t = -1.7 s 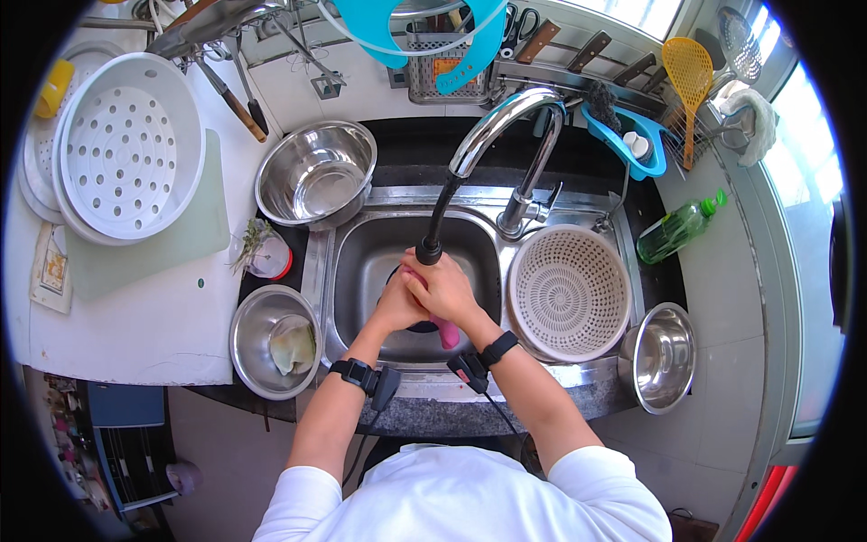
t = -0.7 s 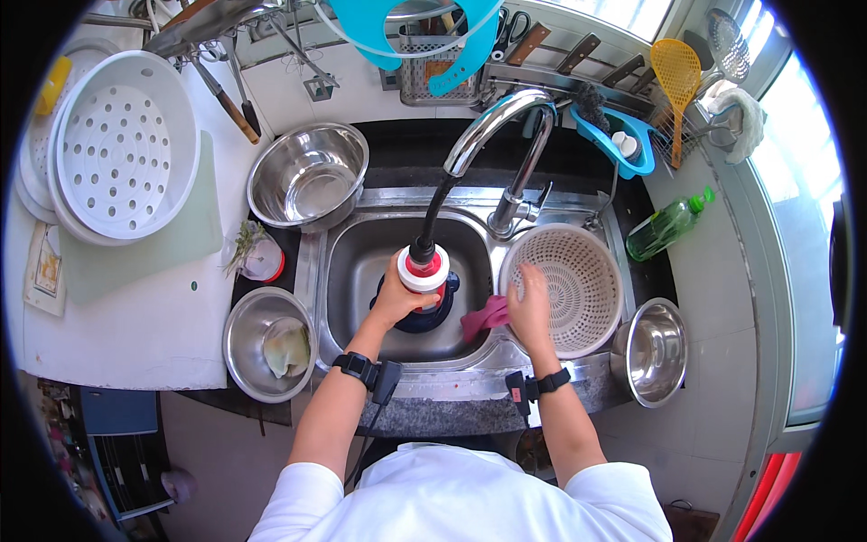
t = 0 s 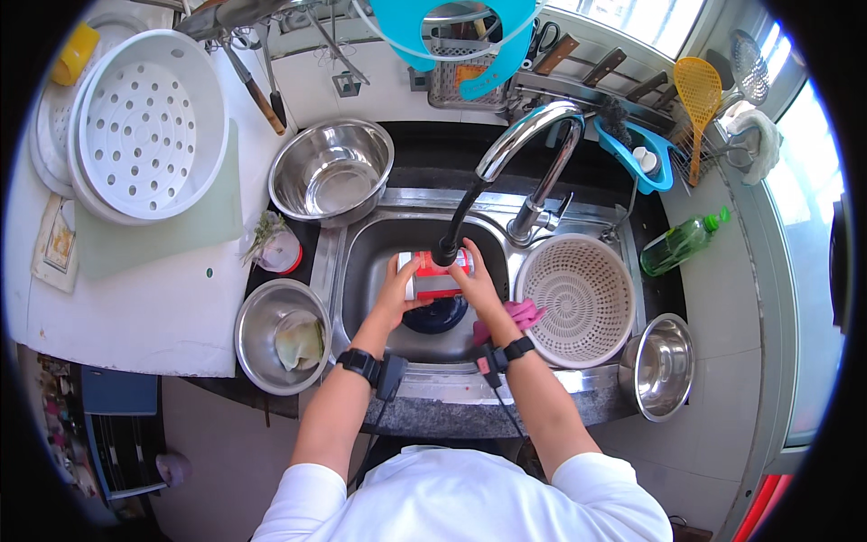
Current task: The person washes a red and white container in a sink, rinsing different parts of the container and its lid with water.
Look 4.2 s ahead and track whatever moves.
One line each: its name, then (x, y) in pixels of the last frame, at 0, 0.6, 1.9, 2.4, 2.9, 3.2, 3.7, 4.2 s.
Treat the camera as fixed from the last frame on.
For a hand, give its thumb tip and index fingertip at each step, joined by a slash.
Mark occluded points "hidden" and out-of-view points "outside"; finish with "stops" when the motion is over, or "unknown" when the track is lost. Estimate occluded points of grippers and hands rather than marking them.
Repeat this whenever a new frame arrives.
red and white plastic container: (438, 275) (436, 294) (422, 290) (416, 312) (410, 317) (428, 324) (416, 323) (426, 315)
white container lid: (405, 276) (411, 282) (387, 291) (394, 303) (391, 302) (402, 290) (399, 290) (392, 299)
left hand: (418, 261)/(410, 254) (419, 267)/(416, 261) (395, 277)/(379, 267) (407, 292)/(394, 280) (402, 291)/(401, 279) (407, 292)/(407, 273) (405, 297)/(408, 272) (404, 317)/(400, 271)
right hand: (450, 266)/(466, 244) (428, 272)/(433, 266) (715, 206)/(703, 216) (413, 294)/(418, 288) (400, 328)/(414, 292) (400, 311)/(408, 282) (405, 294)/(417, 281) (444, 294)/(426, 295)

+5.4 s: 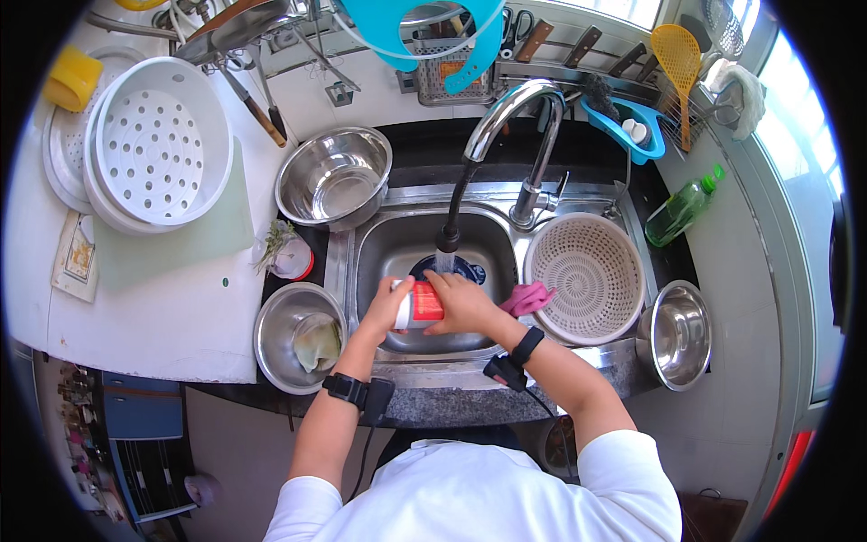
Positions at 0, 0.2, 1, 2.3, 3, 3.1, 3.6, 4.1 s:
red and white plastic container: (428, 304) (441, 319) (443, 325) (456, 284) (444, 268) (439, 264) (433, 270) (442, 272)
white container lid: (401, 304) (416, 298) (421, 292) (432, 257) (418, 240) (413, 243) (408, 247) (427, 242)
left hand: (412, 278)/(411, 284) (429, 294)/(424, 276) (428, 296)/(428, 275) (433, 252)/(436, 245) (413, 238)/(414, 232) (408, 239)/(409, 236) (393, 246)/(401, 242) (425, 254)/(429, 252)
right hand: (431, 331)/(422, 282) (430, 320)/(425, 303) (440, 279)/(429, 291) (439, 267)/(435, 264) (458, 248)/(442, 257) (455, 252)/(451, 249) (445, 264)/(439, 257) (446, 253)/(447, 253)

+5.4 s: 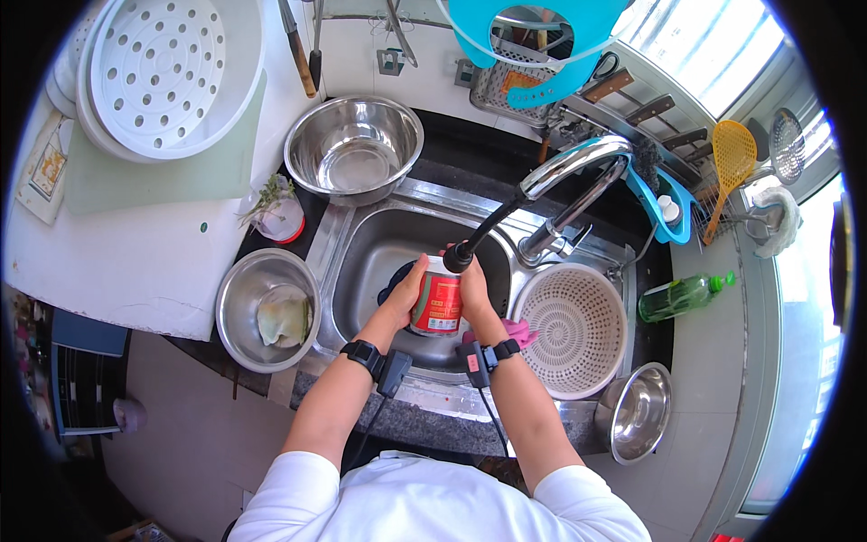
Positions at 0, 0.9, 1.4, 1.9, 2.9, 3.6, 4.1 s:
red and white plastic container: (438, 299) (432, 286) (431, 284) (426, 300) (429, 298) (459, 288) (441, 285)
white container lid: (439, 264) (435, 252) (428, 247) (429, 266) (438, 274) (459, 283) (474, 289)
left hand: (422, 255)/(443, 267) (421, 245)/(436, 254) (405, 247)/(432, 254) (434, 285)/(426, 266) (449, 301)/(437, 253) (452, 299)/(440, 272) (437, 300)/(420, 251)
right hand: (459, 252)/(454, 247) (426, 280)/(459, 249) (433, 269)/(444, 247) (435, 267)/(438, 253) (432, 281)/(440, 257) (492, 283)/(468, 277) (467, 274)/(463, 267)

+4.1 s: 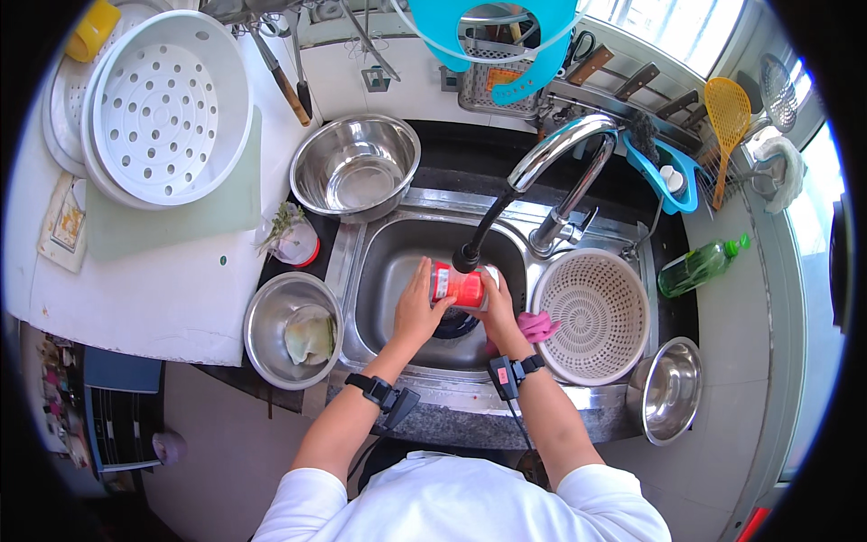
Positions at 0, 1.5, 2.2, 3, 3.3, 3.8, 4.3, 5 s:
red and white plastic container: (459, 287) (453, 303) (453, 303) (416, 296) (436, 285) (439, 283) (441, 292) (445, 320)
white container lid: (492, 287) (448, 271) (440, 272) (399, 271) (417, 257) (415, 263) (442, 283) (484, 314)
left hand: (457, 302)/(434, 256) (467, 305)/(451, 286) (465, 301)/(455, 287) (433, 290)/(400, 290) (444, 275)/(425, 281) (435, 262)/(445, 274) (448, 320)/(423, 278) (438, 340)/(440, 294)
right hand: (484, 273)/(480, 267) (591, 208)/(596, 213) (592, 210)/(594, 216) (461, 255)/(455, 261) (467, 279)/(470, 239) (461, 278)/(465, 246) (451, 264)/(463, 230) (487, 310)/(475, 288)

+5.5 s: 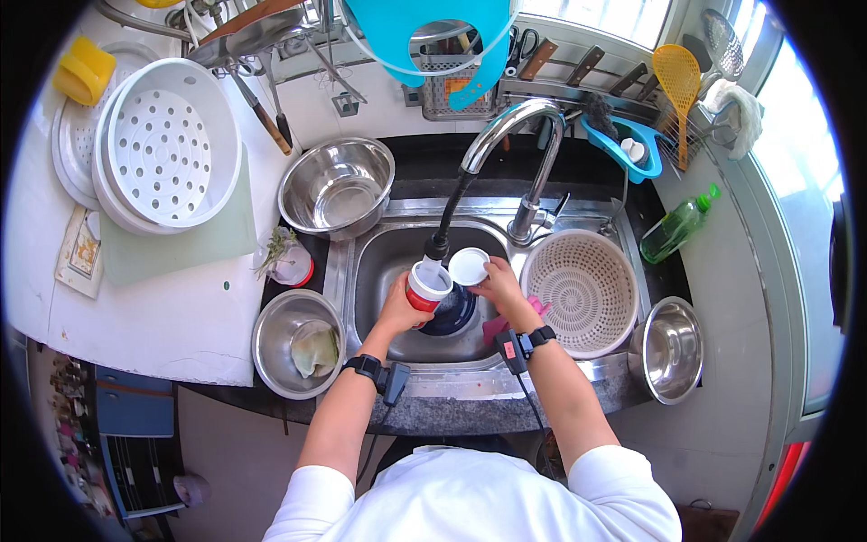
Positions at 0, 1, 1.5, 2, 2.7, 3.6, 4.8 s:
red and white plastic container: (427, 287) (399, 307) (426, 299) (429, 283) (451, 308) (469, 307) (460, 293)
white container lid: (469, 267) (437, 288) (465, 274) (471, 259) (460, 290) (483, 293) (500, 291)
left hand: (431, 316)/(409, 272) (401, 335)/(379, 293) (434, 328)/(409, 285) (435, 311)/(413, 264) (458, 330)/(442, 290) (471, 335)/(454, 286) (398, 299)/(395, 290)
right hand: (485, 263)/(481, 257) (440, 288)/(453, 274) (480, 274)/(484, 261) (486, 269)/(487, 251) (464, 309)/(464, 292) (481, 296)/(486, 263) (496, 275)/(484, 275)

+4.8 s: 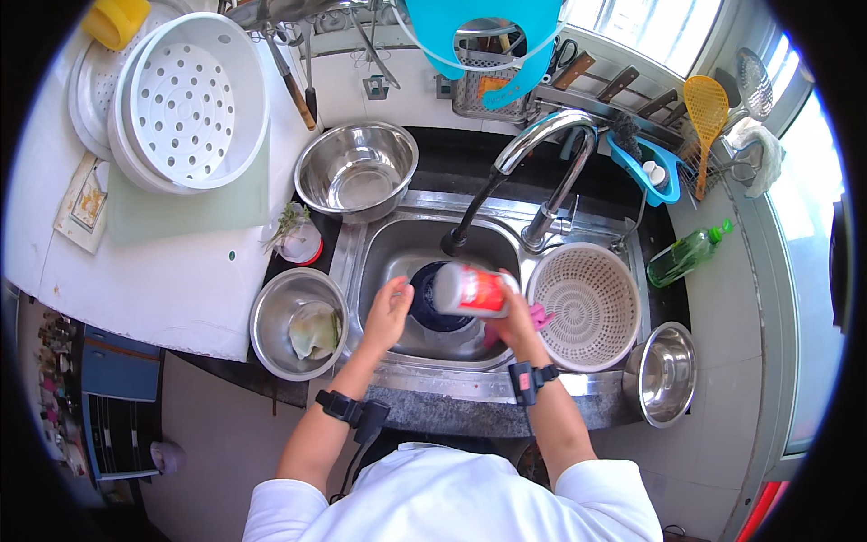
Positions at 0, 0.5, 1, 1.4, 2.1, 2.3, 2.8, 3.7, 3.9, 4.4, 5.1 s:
red and white plastic container: (469, 291) (473, 290) (472, 292) (477, 293) (447, 310) (443, 312) (456, 305) (443, 314) (444, 316) (442, 301) (436, 308)
white container lid: (508, 294) (511, 294) (510, 297) (502, 304) (486, 314) (483, 314) (493, 308) (478, 307) (480, 308) (479, 290) (468, 301)
left hand: (407, 290)/(403, 280) (402, 284)/(409, 283) (413, 291)/(407, 274) (411, 294)/(404, 274) (411, 297)/(402, 272) (410, 294)/(403, 271) (408, 290)/(400, 268) (411, 276)/(411, 263) (418, 279)/(417, 265) (429, 291)/(424, 276) (416, 285)/(432, 294)
right hand: (507, 278)/(494, 276) (504, 278)/(494, 274) (494, 283)/(496, 275) (511, 288)/(495, 278) (493, 298)/(478, 290) (481, 298)/(474, 288) (486, 297)/(490, 280) (482, 293)/(472, 284) (476, 295)/(474, 282) (471, 281)/(478, 269) (465, 296)/(471, 266)

